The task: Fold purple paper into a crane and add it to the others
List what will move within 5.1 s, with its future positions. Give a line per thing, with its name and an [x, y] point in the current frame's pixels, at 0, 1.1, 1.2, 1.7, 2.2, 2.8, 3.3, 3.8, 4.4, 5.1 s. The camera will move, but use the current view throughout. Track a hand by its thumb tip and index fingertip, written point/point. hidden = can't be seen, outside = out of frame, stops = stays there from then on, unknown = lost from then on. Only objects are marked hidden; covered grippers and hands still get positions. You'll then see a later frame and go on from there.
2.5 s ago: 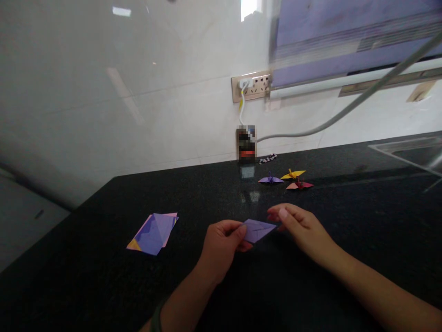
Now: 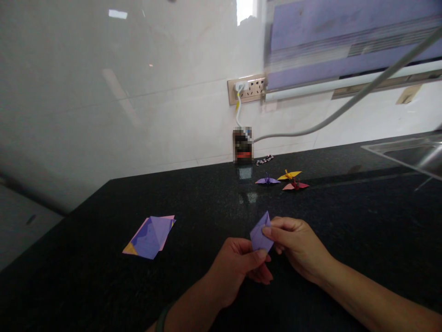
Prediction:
folded purple origami paper: [262, 236] [258, 231] [259, 231] [264, 226] [265, 232] [263, 235] [258, 247] [258, 245] [258, 241] [258, 249]
left hand: [266, 250]/[270, 260] [264, 247]/[267, 255] [265, 246]/[267, 257] [258, 235]/[263, 250] [260, 246]/[260, 261] [254, 245]/[255, 259] [252, 244]/[256, 254] [253, 241]/[256, 245] [245, 238]/[249, 245] [252, 234]/[249, 252]
right hand: [263, 231]/[263, 236] [262, 229]/[262, 238] [258, 240]/[258, 247] [265, 225]/[272, 242] [263, 227]/[260, 233] [268, 219]/[273, 232] [259, 241]/[258, 237] [260, 243]/[262, 255] [263, 243]/[268, 256] [258, 241]/[265, 260]

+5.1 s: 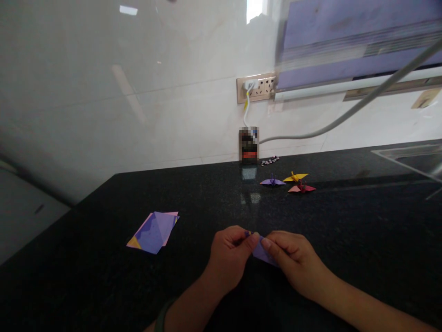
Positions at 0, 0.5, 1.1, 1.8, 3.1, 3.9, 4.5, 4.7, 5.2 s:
folded purple origami paper: [263, 250] [249, 236] [258, 243] [253, 229] [255, 240] stops
left hand: [258, 235]/[254, 253] [242, 220]/[242, 237] [250, 227]/[249, 232] [244, 225]/[242, 231] [249, 251]/[255, 247] [248, 251]/[254, 250] [249, 244]/[253, 250] stops
right hand: [264, 242]/[270, 262] [263, 242]/[266, 254] [255, 247]/[269, 266] [268, 227]/[270, 241] [266, 240]/[262, 245] [265, 249]/[257, 251] [263, 247]/[259, 249] [262, 245]/[258, 251] [264, 244]/[263, 252]

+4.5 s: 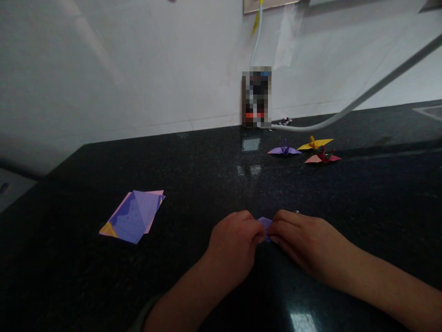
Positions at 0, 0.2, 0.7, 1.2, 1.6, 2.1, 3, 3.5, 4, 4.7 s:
left hand: [259, 235]/[263, 242] [260, 235]/[263, 241] [258, 231]/[262, 240] [260, 231]/[259, 240] [254, 233]/[261, 242] [257, 235]/[264, 245] [255, 235]/[261, 246] [255, 236]/[263, 247] [257, 236]/[262, 247] [257, 262]/[268, 251]
right hand: [278, 239]/[271, 240] [277, 237]/[271, 243] [278, 234]/[277, 243] [279, 231]/[279, 240] [279, 231]/[280, 240] [282, 238]/[280, 244] [280, 237]/[281, 247] [279, 236]/[281, 248] [279, 236]/[282, 246] [281, 237]/[282, 244]

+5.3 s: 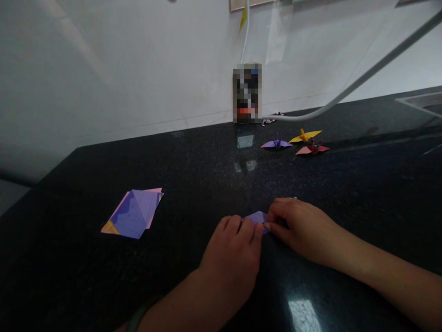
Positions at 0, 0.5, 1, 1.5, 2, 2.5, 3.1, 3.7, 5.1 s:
folded purple origami paper: [258, 221] [258, 224] [257, 223] [256, 221] [257, 223] [259, 241] [255, 235] stops
left hand: [255, 247]/[264, 228] [249, 250]/[252, 229] [246, 250]/[255, 231] [247, 249]/[254, 230] [249, 251]/[255, 232] [254, 246]/[256, 229] [245, 245]/[254, 245] [250, 244]/[253, 248] [245, 240]/[250, 246]
right hand: [272, 223]/[274, 228] [273, 223]/[276, 230] [274, 223]/[276, 229] [275, 238]/[254, 232] [281, 227]/[262, 215] [279, 257]/[271, 263] [265, 243]/[264, 247] [267, 241]/[260, 246] [264, 236]/[262, 245]

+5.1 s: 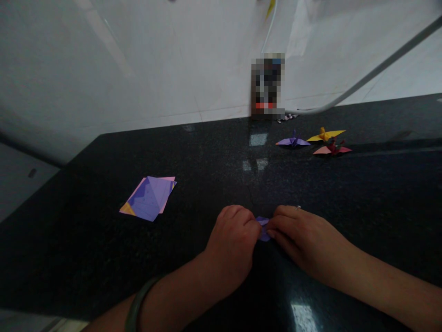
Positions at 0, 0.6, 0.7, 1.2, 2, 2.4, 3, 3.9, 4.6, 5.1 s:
folded purple origami paper: [263, 229] [264, 229] [263, 229] [263, 229] [261, 228] [261, 228] [262, 229] [260, 229] [263, 231] [265, 238]
left hand: [256, 232]/[260, 239] [254, 230]/[258, 236] [254, 230]/[257, 237] [254, 229]/[255, 236] [251, 229]/[252, 233] [252, 228]/[253, 233] [251, 236]/[255, 239] [256, 257]/[258, 246] [258, 261]/[258, 252] [251, 241]/[262, 229]
right hand: [275, 230]/[272, 239] [277, 232]/[272, 239] [277, 230]/[273, 240] [274, 228]/[274, 238] [272, 227]/[274, 235] [275, 237]/[264, 236] [275, 251]/[266, 241] [276, 250]/[265, 244] [291, 234]/[282, 236] [286, 260]/[285, 269]

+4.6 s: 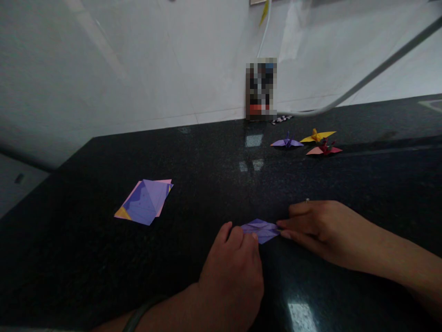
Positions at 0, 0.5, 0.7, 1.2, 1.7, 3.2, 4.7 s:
folded purple origami paper: [260, 231] [262, 237] [268, 238] [265, 235] [264, 232] [273, 258] [270, 244]
left hand: [255, 261]/[255, 252] [249, 242]/[259, 229] [248, 236]/[263, 223] [278, 270]/[265, 249] [260, 249]/[264, 237] [263, 236]/[266, 236] [263, 237]/[261, 244]
right hand: [286, 233]/[279, 235] [282, 258]/[282, 267] [282, 235]/[268, 235] [276, 240]/[267, 239] [276, 230]/[272, 239] [274, 251]/[280, 258] [277, 239]/[273, 245]

